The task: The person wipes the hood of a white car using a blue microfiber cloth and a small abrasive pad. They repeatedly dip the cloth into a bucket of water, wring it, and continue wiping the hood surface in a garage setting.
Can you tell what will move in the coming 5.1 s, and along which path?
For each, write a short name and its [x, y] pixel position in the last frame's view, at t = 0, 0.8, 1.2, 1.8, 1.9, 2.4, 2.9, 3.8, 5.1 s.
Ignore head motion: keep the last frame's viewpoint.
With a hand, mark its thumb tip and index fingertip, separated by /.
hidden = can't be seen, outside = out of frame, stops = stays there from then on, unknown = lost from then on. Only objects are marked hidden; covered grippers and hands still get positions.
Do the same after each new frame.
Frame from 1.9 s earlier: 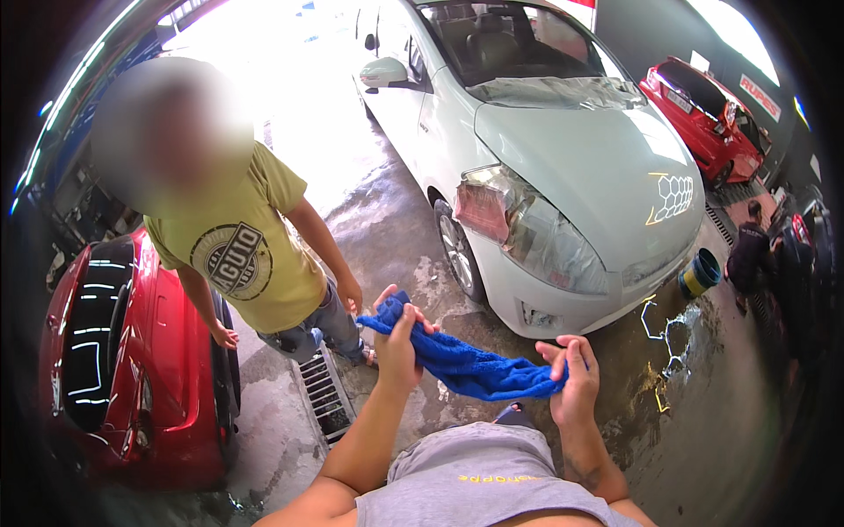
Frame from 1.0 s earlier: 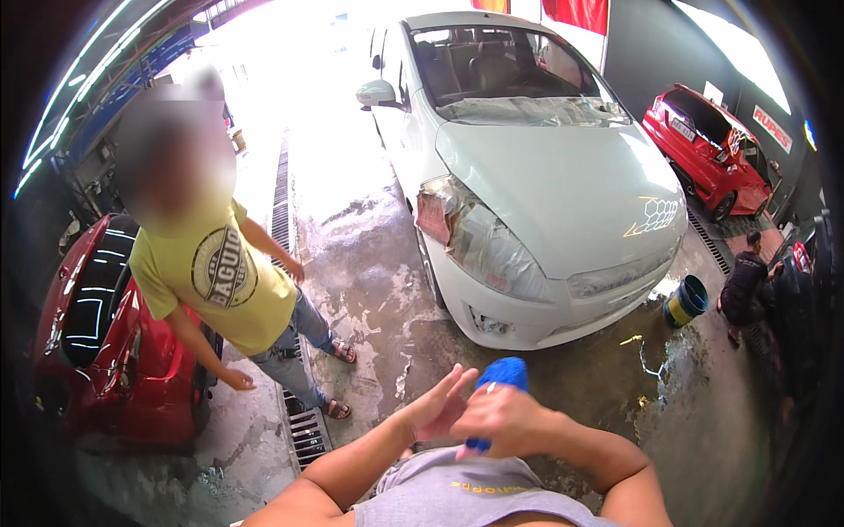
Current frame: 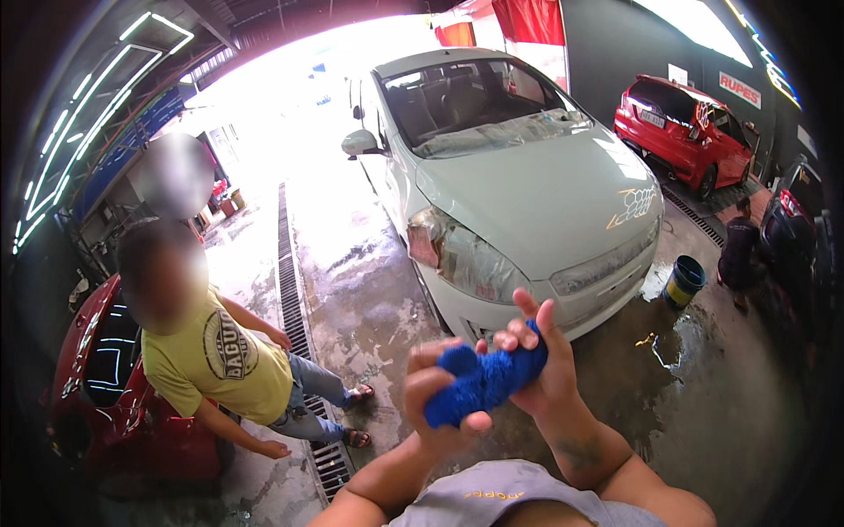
blue microfiber cloth: [485, 377] [425, 445] [404, 460] [718, 505] [738, 495] [743, 463] [724, 447] [641, 334] [687, 266]
left hand: [482, 410]/[443, 372] [406, 422]/[461, 412] [370, 423]/[414, 397] outside/[679, 511] outside/[728, 497] [726, 515]/[741, 500] [702, 494]/[706, 489] [658, 360]/[661, 355] [693, 256]/[689, 258]
right hand: [549, 305]/[522, 293] [398, 513]/[397, 505] outside [777, 439]/[773, 428] [782, 411]/[779, 405] [756, 396]/[750, 391] [732, 423]/[725, 427] [682, 304]/[683, 289] [692, 276]/[683, 274]

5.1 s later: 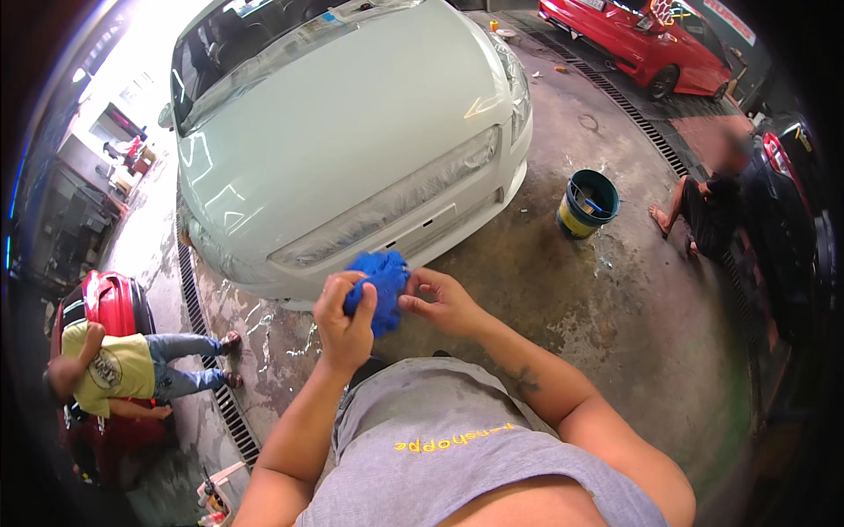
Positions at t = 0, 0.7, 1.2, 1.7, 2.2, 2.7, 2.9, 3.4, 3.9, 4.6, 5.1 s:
blue microfiber cloth: [378, 290] [346, 248] [340, 204] [330, 200] [326, 243] [341, 237] [330, 225] [292, 203] [205, 79] [422, 120] [306, 171]
left hand: [369, 284]/[362, 286] [315, 231]/[316, 232] [307, 204]/[307, 220] [241, 264]/[257, 259] [291, 285]/[319, 278] [265, 326]/[288, 296] [263, 311]/[277, 299] [239, 295]/[244, 298] [92, 192]/[93, 199] [432, 71]/[414, 32] [310, 334]/[304, 338]
right hand: [406, 301]/[404, 284] [386, 221]/[357, 234] [372, 193]/[366, 181] [376, 140]/[350, 155] [339, 165]/[315, 192] [357, 148]/[345, 175] [354, 136]/[342, 163] [327, 111]/[328, 116] outside [443, 116]/[454, 101] [309, 202]/[287, 186]

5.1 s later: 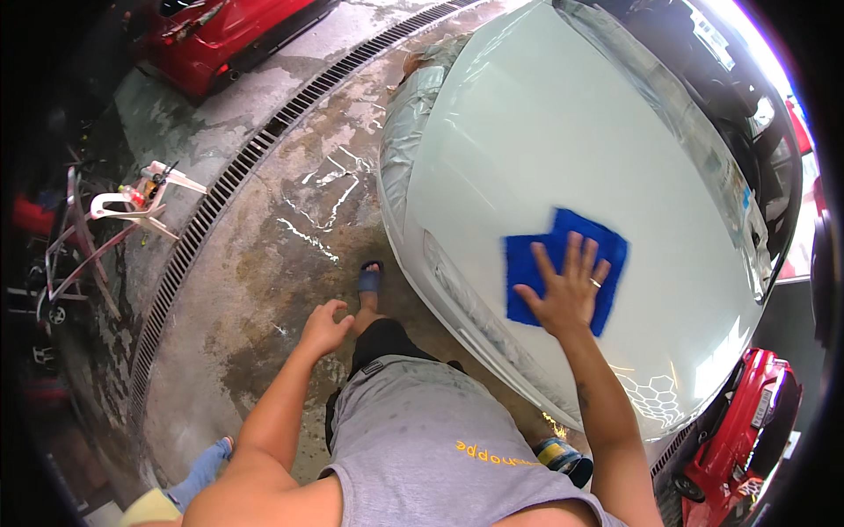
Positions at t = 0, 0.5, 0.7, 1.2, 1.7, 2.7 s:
blue microfiber cloth: [564, 273] [506, 67] [537, 28] [673, 187] [475, 182] [578, 239]
left hand: [355, 321]/[347, 306] [282, 291]/[281, 293] [275, 287]/[275, 290] [276, 260]/[276, 264] [281, 190]/[282, 194] [560, 283]/[593, 245]
right hand: [521, 287]/[539, 245] [480, 71]/[494, 51] [512, 24]/[528, 16] [654, 161]/[678, 170] [441, 186]/[460, 153] [606, 238]/[610, 226]

